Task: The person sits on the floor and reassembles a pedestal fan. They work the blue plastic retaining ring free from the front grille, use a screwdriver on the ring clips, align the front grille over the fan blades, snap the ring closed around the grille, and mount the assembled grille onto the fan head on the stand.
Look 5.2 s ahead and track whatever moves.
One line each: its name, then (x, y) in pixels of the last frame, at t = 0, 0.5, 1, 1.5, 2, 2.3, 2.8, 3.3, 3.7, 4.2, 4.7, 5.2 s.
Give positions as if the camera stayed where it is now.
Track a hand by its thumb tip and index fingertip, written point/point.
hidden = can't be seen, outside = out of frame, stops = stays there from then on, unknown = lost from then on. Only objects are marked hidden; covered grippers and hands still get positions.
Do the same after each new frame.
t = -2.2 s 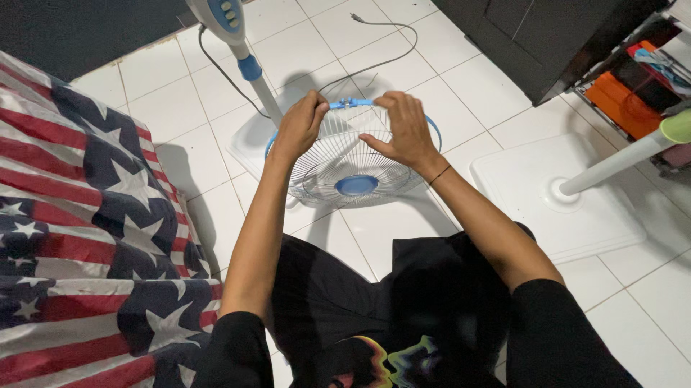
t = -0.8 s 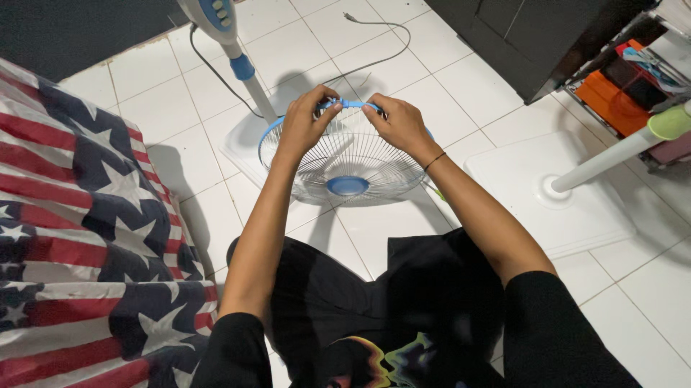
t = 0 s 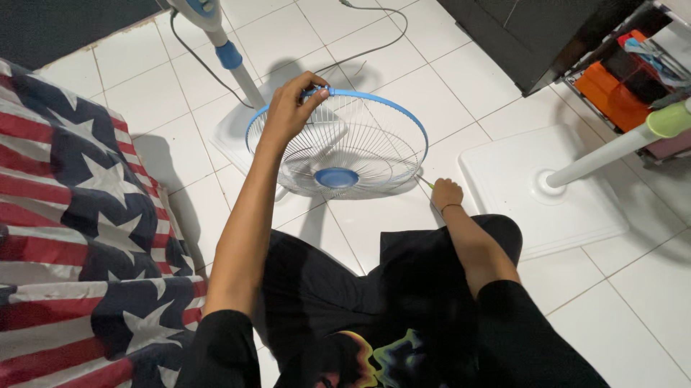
green-handled screwdriver: (432, 185) (433, 183) (429, 111) (426, 102) (434, 103) (432, 97) (386, 113) (385, 113) (382, 113) (385, 111) (386, 113) (388, 116)
left hand: (329, 93)/(325, 89) (329, 95)/(325, 92) (335, 103)/(331, 99) (328, 97)/(326, 92) (328, 100)/(325, 96) (328, 101)/(325, 97) (334, 112)/(331, 106) (335, 114)/(333, 107) stops
right hand: (438, 189)/(440, 188) (436, 189)/(442, 186) (437, 124)/(435, 108) (414, 126)/(416, 120) (418, 132)/(428, 123) (415, 119)/(423, 110) (391, 122)/(402, 111) (392, 123)/(402, 112) (391, 123)/(403, 114) (390, 118)/(398, 113) (390, 124)/(401, 110) (392, 129)/(403, 113)

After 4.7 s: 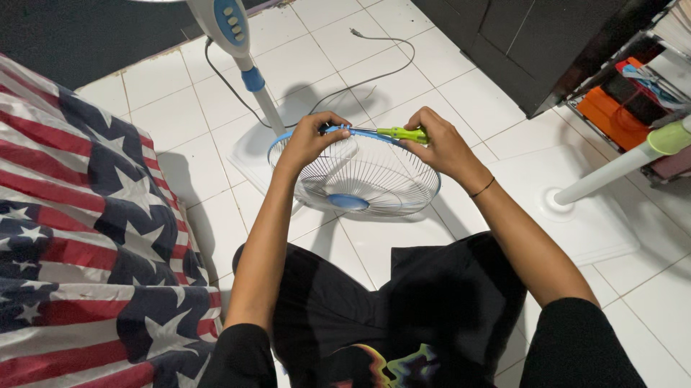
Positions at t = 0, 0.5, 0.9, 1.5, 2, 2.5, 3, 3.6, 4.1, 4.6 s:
green-handled screwdriver: (395, 133) (397, 136) (397, 133) (398, 134) (396, 134) (396, 135) (405, 133) (417, 126) (421, 121) (422, 122)
left hand: (350, 135)/(349, 128) (352, 136)/(350, 129) (351, 136)/(350, 129) (351, 136)/(349, 129) (352, 136)/(349, 129) (352, 137)/(350, 130) (352, 135)/(348, 122) (347, 137)/(335, 116) (282, 147)/(279, 159) (281, 152)/(281, 165)
right hand: (399, 143)/(410, 130) (401, 147)/(411, 133) (398, 150)/(411, 128) (399, 146)/(409, 132) (396, 144)/(407, 130) (395, 146)/(405, 134) (396, 157)/(408, 125) (406, 133)/(412, 145) (410, 132)/(415, 142) (412, 137)/(416, 141)

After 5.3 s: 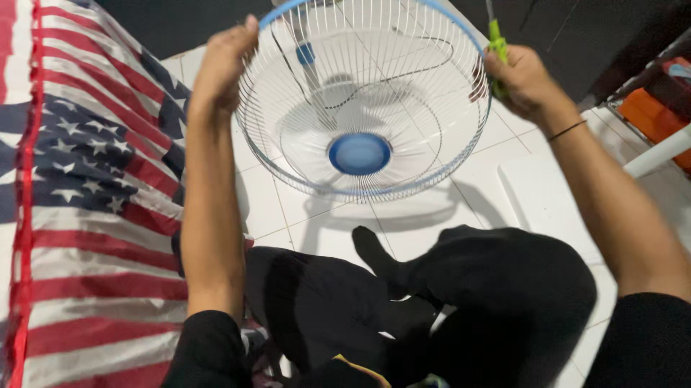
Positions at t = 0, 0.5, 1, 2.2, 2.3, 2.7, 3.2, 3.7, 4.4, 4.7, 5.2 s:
white wire front fan grille with blue ring: (362, 108) outside outside outside outside outside outside outside outside outside outside
green-handled screwdriver: (497, 43) outside outside outside outside outside outside outside outside outside outside
left hand: (252, 19)/(256, 46) outside outside outside outside outside outside outside outside outside outside
right hand: (489, 53)/(479, 66) outside outside outside outside outside outside outside outside outside outside

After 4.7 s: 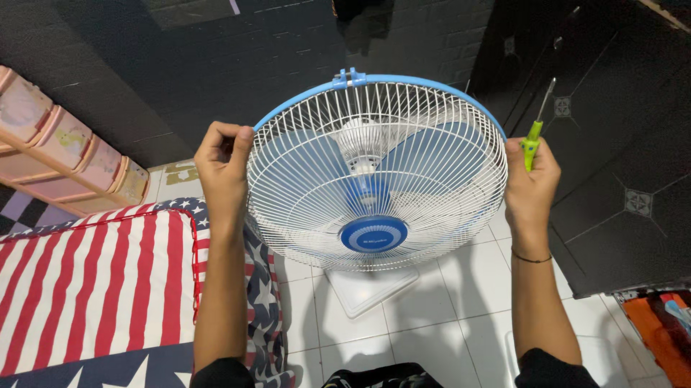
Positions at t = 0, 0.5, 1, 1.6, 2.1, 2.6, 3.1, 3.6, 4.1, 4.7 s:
white wire front fan grille with blue ring: (375, 178) (371, 179) (364, 175) (354, 187) (345, 192) (355, 195) (359, 204) (357, 210) stops
green-handled screwdriver: (533, 137) (533, 151) (539, 166) (512, 226) (470, 252) (451, 258) (453, 260) (453, 265) (442, 273) (417, 281)
left hand: (247, 127)/(251, 140) (241, 129)/(245, 139) (209, 160)/(220, 153) (230, 234)/(228, 221) (283, 272)/(276, 260) (303, 267)/(303, 260) (304, 269)/(301, 262) (307, 274)/(301, 265) (303, 275)/(299, 269) (325, 280)/(323, 275)
right hand: (510, 142)/(504, 151) (507, 156)/(503, 153) (519, 169)/(512, 164) (498, 226)/(491, 216) (455, 250)/(455, 239) (438, 256)/(440, 244) (438, 257)/(440, 250) (441, 262)/(442, 254) (429, 270)/(431, 262) (400, 276)/(407, 272)

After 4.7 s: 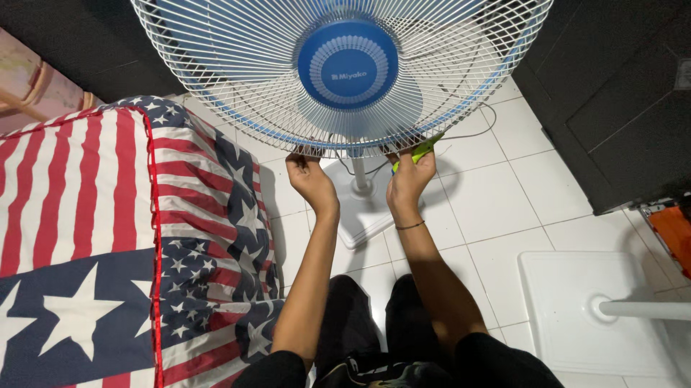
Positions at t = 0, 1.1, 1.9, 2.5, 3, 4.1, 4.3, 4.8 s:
white wire front fan grille with blue ring: (345, 54) (343, 57) (346, 57) (347, 55) (349, 34) outside outside outside
green-handled screwdriver: (424, 148) (426, 148) (419, 148) (420, 146) (450, 131) (509, 68) (513, 67) (579, 16)
white pedestal fan with blue blades: (345, 16) (345, 16) (345, 16) (345, 16) (345, 16) (362, 12) (362, 12) outside
left hand: (309, 152)/(307, 147) (307, 154)/(299, 147) (309, 151)/(302, 138) (314, 151)/(302, 137) (294, 141)/(292, 126) (201, 85)/(209, 69) (198, 66)/(203, 62) (156, 8)/(174, 5)
right hand: (403, 142)/(412, 138) (404, 144)/(420, 129) (403, 140)/(416, 127) (403, 142)/(412, 128) (434, 121)/(442, 108) (487, 65)/(496, 48) (489, 63)/(495, 50) (554, 20)/outside

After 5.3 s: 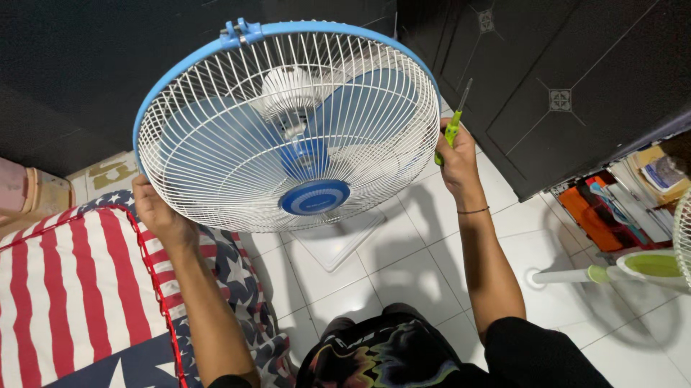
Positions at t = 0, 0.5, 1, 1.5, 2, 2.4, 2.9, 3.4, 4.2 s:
white wire front fan grille with blue ring: (294, 135) (298, 138) (302, 139) (303, 131) (296, 136) (267, 161) (246, 167) (240, 159) (212, 186)
green-handled screwdriver: (452, 127) (473, 110) (463, 98) (467, 100) (459, 122) (426, 198) (385, 230) (325, 264) (313, 261)
white pedestal fan with blue blades: (303, 154) (308, 157) (305, 156) (305, 152) (300, 155) (281, 164) (267, 158) (276, 148) (258, 168)
left hand: (146, 184)/(159, 175) (138, 163)/(140, 150) (142, 112)/(150, 112) (134, 119)/(134, 103) (151, 164)/(142, 128) (120, 121)/(132, 88) (118, 90)/(133, 65) (137, 60)/(157, 36) (176, 98)/(164, 58)
right hand: (433, 133)/(431, 126) (448, 115)/(447, 101) (438, 107)/(440, 103) (451, 106)/(444, 96) (446, 133)/(434, 116) (409, 210)/(399, 182) (364, 239)/(357, 210) (310, 271)/(308, 237) (299, 272)/(295, 236)

